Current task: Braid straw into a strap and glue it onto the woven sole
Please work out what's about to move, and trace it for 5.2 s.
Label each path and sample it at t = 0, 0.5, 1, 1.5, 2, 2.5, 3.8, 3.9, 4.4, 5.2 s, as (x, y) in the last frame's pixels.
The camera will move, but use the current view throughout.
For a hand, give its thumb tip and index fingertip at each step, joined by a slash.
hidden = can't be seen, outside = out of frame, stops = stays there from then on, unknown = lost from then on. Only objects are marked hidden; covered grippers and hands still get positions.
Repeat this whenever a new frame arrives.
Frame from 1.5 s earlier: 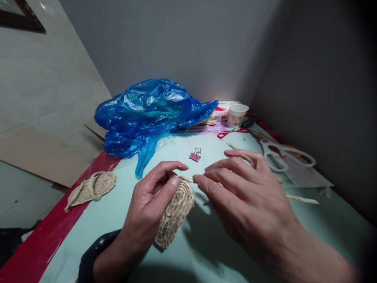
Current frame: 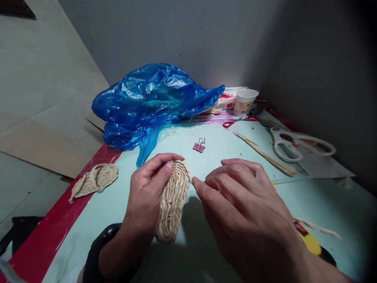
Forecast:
woven straw sole with braided tail: (173, 201) (176, 204) (176, 201) (173, 199) (193, 183) (190, 189) (186, 179) (182, 183) (194, 208) (195, 205)
left hand: (176, 162)/(180, 159) (185, 163)/(184, 164) (177, 160)/(173, 163) (171, 165)/(168, 167) (165, 149)/(173, 149) (172, 159)/(168, 150) (187, 167)/(178, 143) (187, 167)/(179, 143) (210, 193)/(201, 153) (207, 193)/(198, 154)
right hand: (203, 190)/(197, 192) (199, 187)/(189, 183) (195, 195)/(185, 184) (186, 205)/(178, 189) (201, 180)/(193, 167) (200, 187)/(191, 171) (196, 179)/(194, 171) (207, 165)/(202, 175) (207, 168)/(210, 182) (199, 173)/(202, 178)

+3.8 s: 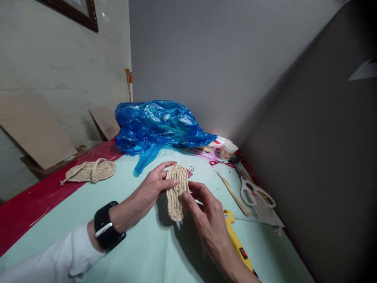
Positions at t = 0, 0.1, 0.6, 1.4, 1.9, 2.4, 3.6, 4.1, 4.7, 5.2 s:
woven straw sole with braided tail: (176, 192) (172, 193) (176, 215) (177, 214) (159, 218) (150, 217) (150, 217) (150, 217) (159, 218) (167, 232)
left hand: (182, 181)/(178, 163) (182, 181)/(179, 163) (192, 203)/(192, 175) (190, 204)/(189, 176) (166, 162)/(166, 162) (157, 156)/(153, 157) (91, 166)/(92, 186) (155, 182)/(160, 183) (170, 192)/(165, 192) (181, 194)/(177, 195)
right hand: (185, 191)/(183, 187) (195, 184)/(189, 192) (194, 186)/(193, 198) (189, 187)/(188, 193) (161, 189)/(158, 187) (187, 150)/(186, 154) outside/(201, 282) (191, 253)/(177, 243) (179, 190)/(175, 193) (178, 193)/(179, 203)

